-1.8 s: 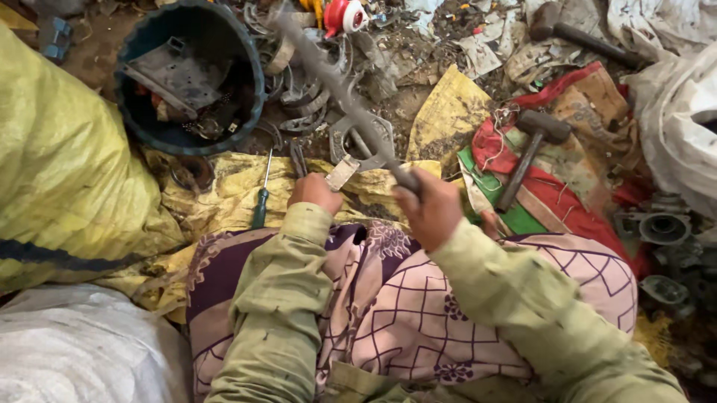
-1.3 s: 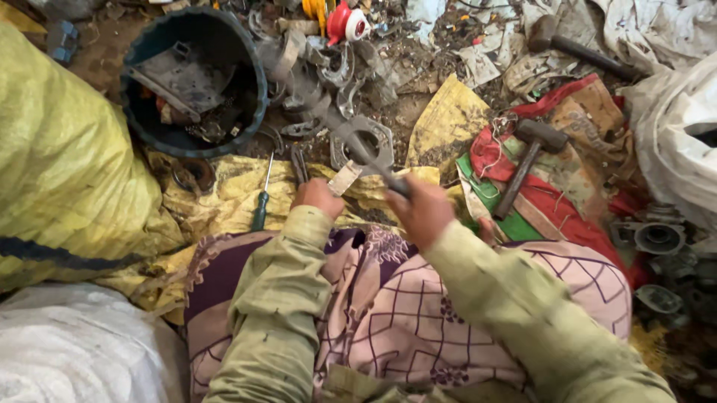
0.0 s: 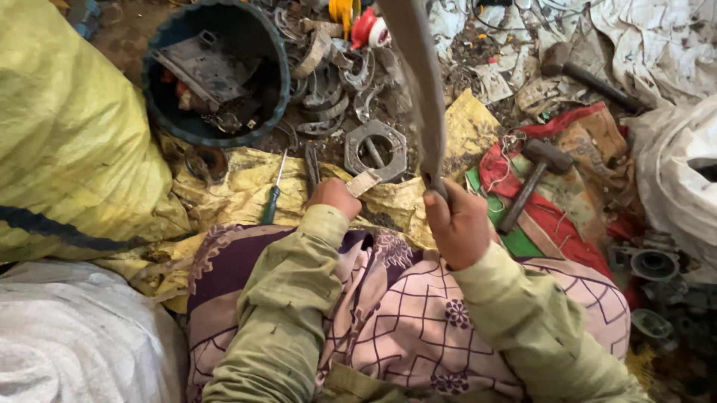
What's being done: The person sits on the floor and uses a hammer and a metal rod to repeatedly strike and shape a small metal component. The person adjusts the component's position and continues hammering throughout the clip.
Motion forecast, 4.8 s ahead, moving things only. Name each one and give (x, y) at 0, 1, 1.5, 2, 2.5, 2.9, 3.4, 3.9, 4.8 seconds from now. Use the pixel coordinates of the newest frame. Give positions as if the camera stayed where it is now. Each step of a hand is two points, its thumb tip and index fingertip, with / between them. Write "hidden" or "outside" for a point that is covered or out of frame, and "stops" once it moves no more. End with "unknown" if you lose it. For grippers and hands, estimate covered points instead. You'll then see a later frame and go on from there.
long curved metal blade: (426, 95) (444, 129) (419, 143) (473, 88) (404, 145) (420, 128) (410, 125) (403, 140) (368, 111)
curved metal brake shoe: (361, 185) (382, 178) (392, 175) (383, 167) (363, 175) (356, 182) (352, 184) stops
left hand: (349, 202)/(344, 196) (376, 197)/(367, 192) (379, 192)/(375, 188) (371, 188)/(368, 180) (354, 195)/(352, 184) (343, 201)/(342, 192) stops
right hand: (430, 199)/(430, 204) (454, 190)/(457, 198) (436, 190)/(443, 198) (472, 169)/(463, 197) (419, 189)/(428, 187) (419, 192)/(421, 207) (405, 203)/(411, 212) (407, 200)/(426, 204) (400, 205)/(415, 205)

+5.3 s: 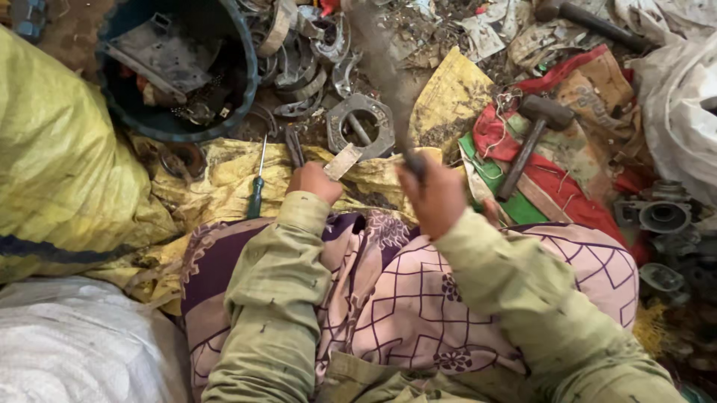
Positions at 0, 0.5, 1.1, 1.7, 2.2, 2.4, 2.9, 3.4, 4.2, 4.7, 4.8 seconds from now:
long curved metal blade: (390, 90) (344, 115) (352, 143) (331, 115) (363, 91) (349, 114) (346, 125) (345, 128) (372, 100) (351, 94) (388, 79)
right hand: (394, 172)/(408, 176) (382, 180)/(400, 181) (382, 178)/(404, 182) (384, 178)/(408, 184) (399, 168)/(415, 179) (382, 173)/(393, 174) (381, 174)/(398, 181) (380, 176)/(392, 180) (402, 163)/(421, 173) (398, 168)/(416, 179) (404, 175)/(411, 186)

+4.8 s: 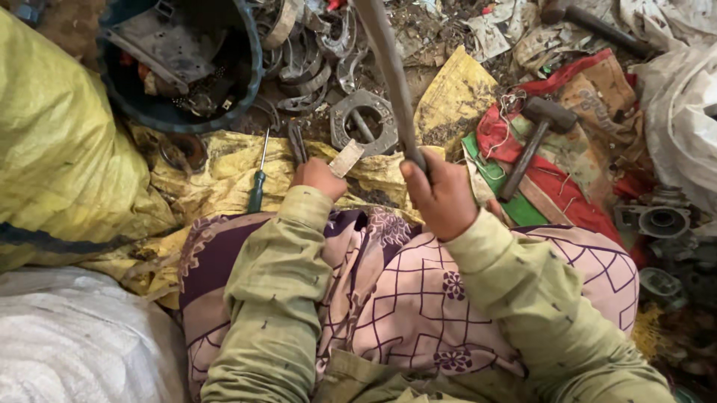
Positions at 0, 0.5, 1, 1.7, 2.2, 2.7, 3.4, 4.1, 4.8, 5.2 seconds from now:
long curved metal blade: (393, 76) (374, 78) (353, 87) (344, 142) (363, 145) (355, 166) (431, 119) (357, 142) (359, 118) (360, 143)
curved metal brake shoe: (345, 159) (344, 160) (342, 160) (337, 165) (333, 161) (323, 177) (345, 166) (347, 160) stops
left hand: (335, 182)/(327, 179) (336, 183)/(328, 178) (335, 182)/(325, 180) (336, 186)/(324, 180) (330, 185)/(320, 180) (320, 191)/(307, 185) (341, 197)/(327, 172) (348, 195)/(337, 176) (354, 190)/(338, 173) (347, 193)/(335, 175)
right hand: (407, 173)/(413, 184) (402, 175)/(408, 182) (399, 177)/(416, 181) (373, 175)/(399, 189) (382, 188)/(388, 177) (373, 182)/(402, 196) (419, 141)/(419, 168) (373, 181)/(391, 197) (377, 171)/(391, 190) (370, 180)/(387, 199)

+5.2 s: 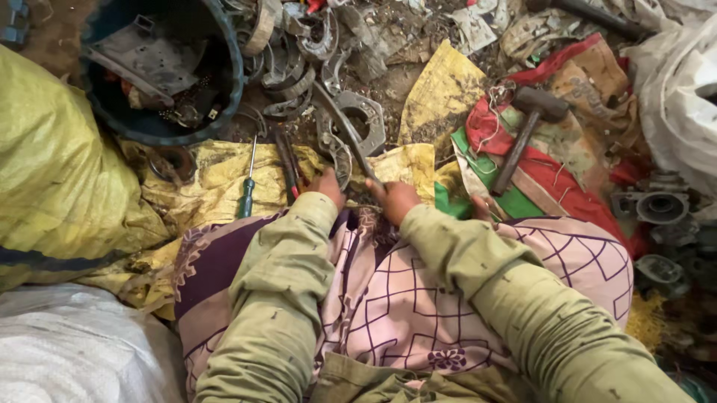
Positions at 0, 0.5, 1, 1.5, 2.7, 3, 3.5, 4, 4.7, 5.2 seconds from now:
long curved metal blade: (352, 143) (339, 144) (347, 147) (333, 147) (361, 104) (339, 153) (412, 113) (387, 102) (364, 109) (391, 109)
curved metal brake shoe: (339, 159) (338, 162) (335, 161) (335, 170) (334, 164) (328, 165) (326, 148) (340, 153) (343, 164) (345, 167)
left hand: (342, 194)/(330, 177) (349, 195)/(331, 178) (337, 195)/(326, 177) (340, 189)/(334, 180) (343, 199)/(327, 180) (342, 198)/(327, 180) (343, 168)/(322, 159) (329, 169)/(306, 155) (325, 170)/(307, 141) (349, 179)/(307, 130)
right hand: (364, 180)/(383, 198) (361, 182)/(382, 195) (357, 185)/(379, 199) (351, 188)/(368, 201) (377, 163)/(382, 187) (358, 184)/(375, 195) (403, 137)/(403, 165) (392, 150)/(401, 176) (385, 161)/(404, 177) (397, 153)/(402, 179)

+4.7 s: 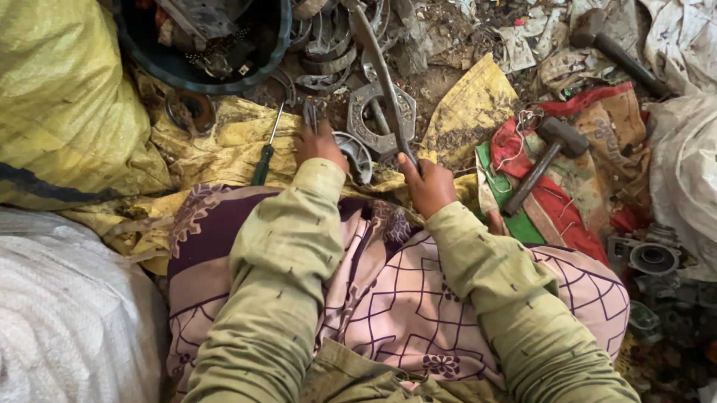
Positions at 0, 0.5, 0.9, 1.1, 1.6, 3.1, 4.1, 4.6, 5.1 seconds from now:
long curved metal blade: (391, 103) (415, 109) (405, 108) (385, 111) (387, 113) (391, 104) (407, 79) (414, 83) (404, 88)
curved metal brake shoe: (355, 153) (356, 156) (358, 131) (363, 133) (363, 133) (365, 136) stops
left hand: (336, 155)/(324, 121) (357, 169)/(328, 110) (369, 166)/(324, 96) (372, 170)/(328, 105) (373, 169)/(330, 105) (375, 173)/(336, 105) stops

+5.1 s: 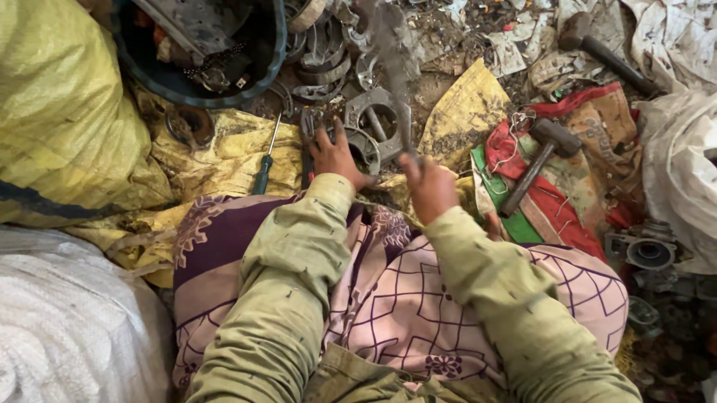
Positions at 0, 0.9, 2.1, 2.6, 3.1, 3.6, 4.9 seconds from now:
long curved metal blade: (399, 95) (382, 121) (404, 88) (388, 91) (404, 92) (433, 110) (410, 137)
curved metal brake shoe: (365, 143) (367, 145) (364, 146) (363, 147) (362, 145) (358, 136) (329, 167)
left hand: (375, 178)/(333, 117) (376, 180)/(336, 117) (372, 182)/(336, 117) (369, 183)/(333, 117) (369, 177)/(331, 115) (371, 166)/(326, 109) (286, 173)/(323, 153)
right hand: (400, 164)/(413, 183) (395, 172)/(403, 173) (409, 159)/(414, 175) (404, 164)/(408, 179) (402, 163)/(404, 183) (413, 150)/(421, 168) (409, 137)/(426, 132)

